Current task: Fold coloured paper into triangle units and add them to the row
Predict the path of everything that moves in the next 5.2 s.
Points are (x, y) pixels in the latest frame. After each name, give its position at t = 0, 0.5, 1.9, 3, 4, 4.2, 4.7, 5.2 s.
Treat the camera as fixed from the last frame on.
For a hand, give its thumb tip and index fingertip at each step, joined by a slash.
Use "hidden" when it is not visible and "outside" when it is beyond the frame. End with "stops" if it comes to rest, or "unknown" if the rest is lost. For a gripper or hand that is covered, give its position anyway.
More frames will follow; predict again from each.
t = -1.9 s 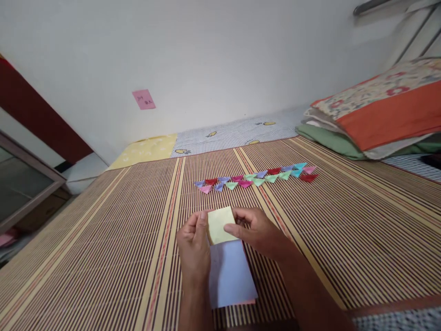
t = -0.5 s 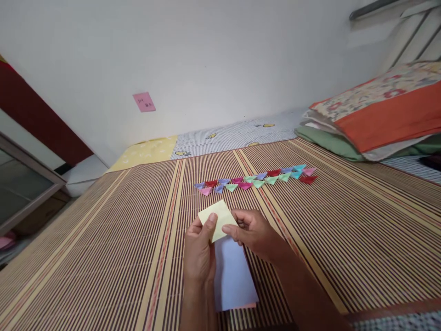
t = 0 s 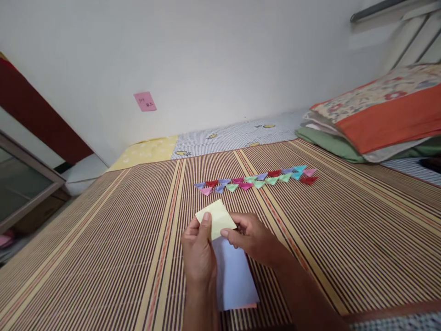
pale yellow origami paper: (217, 219) (229, 228) (233, 231) (226, 231) (227, 234) (229, 234) (231, 235) (233, 233)
left hand: (212, 212)/(213, 212) (220, 214)/(223, 227) (225, 221)/(230, 220) (212, 215)/(225, 221) (230, 224)/(228, 232) (233, 224)/(229, 235) (232, 224)/(231, 235) (237, 225)/(228, 232)
right hand: (222, 233)/(224, 238) (228, 216)/(237, 227) (239, 204)/(231, 205) (231, 224)/(230, 228) (230, 219)/(235, 226) (232, 217)/(236, 227) (232, 219)/(234, 225) (234, 216)/(240, 226)

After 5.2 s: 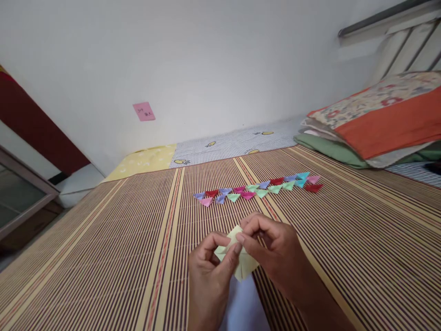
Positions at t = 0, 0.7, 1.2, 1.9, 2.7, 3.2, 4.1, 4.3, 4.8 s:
pale yellow origami paper: (238, 254) (240, 255) (241, 255) (244, 254) (239, 252) (235, 247) (246, 264) (244, 253) (252, 251)
left hand: (242, 244)/(233, 252) (244, 244)/(230, 254) (244, 241)/(231, 253) (238, 238)/(227, 229) (238, 243)/(233, 253) (231, 238)/(227, 248) (246, 246)/(237, 267) (251, 250)/(246, 264) (244, 240)/(247, 269)
right hand: (239, 234)/(246, 245) (240, 232)/(248, 244) (241, 232)/(247, 242) (242, 228)/(242, 216) (233, 241)/(239, 240) (240, 227)/(236, 238) (235, 246)/(238, 256) (241, 231)/(245, 244) (249, 221)/(250, 232)

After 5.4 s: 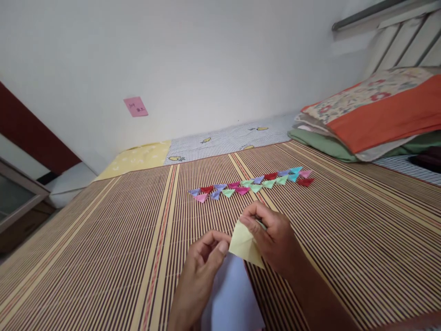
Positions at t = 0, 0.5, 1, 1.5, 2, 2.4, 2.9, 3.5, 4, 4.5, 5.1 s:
pale yellow origami paper: (245, 244) (233, 258) (232, 251) (239, 255) (222, 227) (218, 229) (224, 232) (231, 227) (213, 236) (211, 230) (214, 229)
left hand: (233, 242)/(234, 250) (239, 252)/(233, 247) (231, 241)/(230, 247) (237, 249)/(226, 260) (216, 231)/(216, 238) (221, 233)/(218, 221) (227, 235)/(227, 227) (222, 229)/(222, 235) (210, 228)/(212, 228) (203, 224)/(211, 227) (219, 227)/(222, 224)
right hand: (241, 215)/(243, 227) (228, 229)/(231, 239) (227, 229)/(231, 236) (233, 227)/(240, 236) (232, 227)/(230, 220) (226, 240)/(230, 242) (230, 234)/(237, 244) (236, 225)/(241, 234) (219, 239)/(215, 242) (220, 232)/(222, 243) (226, 229)/(232, 241)

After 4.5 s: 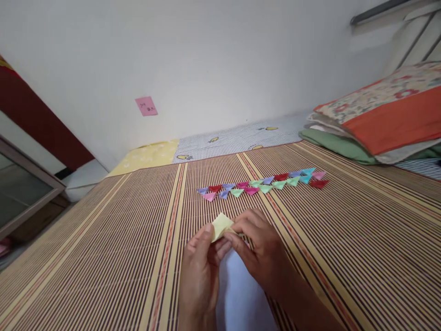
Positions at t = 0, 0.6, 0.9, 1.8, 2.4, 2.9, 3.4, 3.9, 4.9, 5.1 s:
pale yellow origami paper: (222, 227) (225, 226) (224, 227) (227, 227) (240, 237) (238, 231) (244, 229) (237, 240) (229, 229) (228, 229)
left hand: (214, 221)/(222, 224) (230, 225)/(233, 222) (231, 226)/(231, 225) (236, 227)/(232, 223) (239, 230)/(237, 243) (240, 232)/(240, 245) (242, 233)/(245, 247) (247, 238)/(246, 248) (232, 228)/(229, 233) (230, 228)/(227, 231)
right hand: (231, 230)/(233, 241) (237, 227)/(243, 240) (237, 225)/(243, 242) (238, 225)/(248, 242) (241, 223)/(245, 235) (244, 219)/(247, 231) (251, 216)/(252, 227) (242, 230)/(248, 242) (243, 220)/(243, 239) (239, 223)/(243, 237)

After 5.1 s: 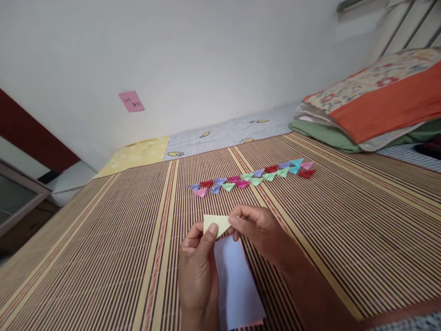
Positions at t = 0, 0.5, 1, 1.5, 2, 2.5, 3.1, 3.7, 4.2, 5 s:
pale yellow origami paper: (216, 225) (228, 236) (225, 226) (215, 220) (211, 220) (229, 227) (235, 232) (222, 234) (226, 232) (208, 229)
left hand: (217, 224)/(214, 227) (222, 226)/(221, 236) (219, 224)/(220, 233) (213, 222)/(209, 229) (205, 227)/(200, 225) (223, 225)/(227, 230) (226, 225)/(231, 238) (219, 227)/(217, 225) (222, 221)/(226, 223) (206, 218)/(205, 210)
right hand: (226, 219)/(230, 231) (230, 227)/(241, 235) (228, 224)/(240, 237) (222, 236)/(235, 246) (224, 242)/(234, 249) (229, 225)/(245, 235) (242, 208)/(254, 233) (227, 237)/(230, 233) (231, 224)/(212, 224) (229, 218)/(223, 217)

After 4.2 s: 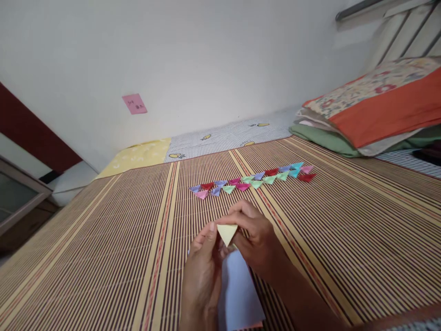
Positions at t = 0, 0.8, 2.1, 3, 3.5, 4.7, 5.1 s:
pale yellow origami paper: (227, 234) (209, 230) (226, 233) (227, 236) (224, 236) (215, 235) (214, 243)
left hand: (223, 223)/(227, 224) (208, 220)/(206, 212) (217, 224)/(220, 224) (219, 225)/(222, 231) (217, 226)/(216, 231) (208, 224)/(205, 232) (214, 227)/(210, 233)
right hand: (232, 226)/(213, 225) (230, 220)/(224, 219) (227, 221)/(221, 223) (226, 222)/(230, 232) (221, 227)/(234, 238) (225, 234)/(238, 250) (227, 244)/(213, 242)

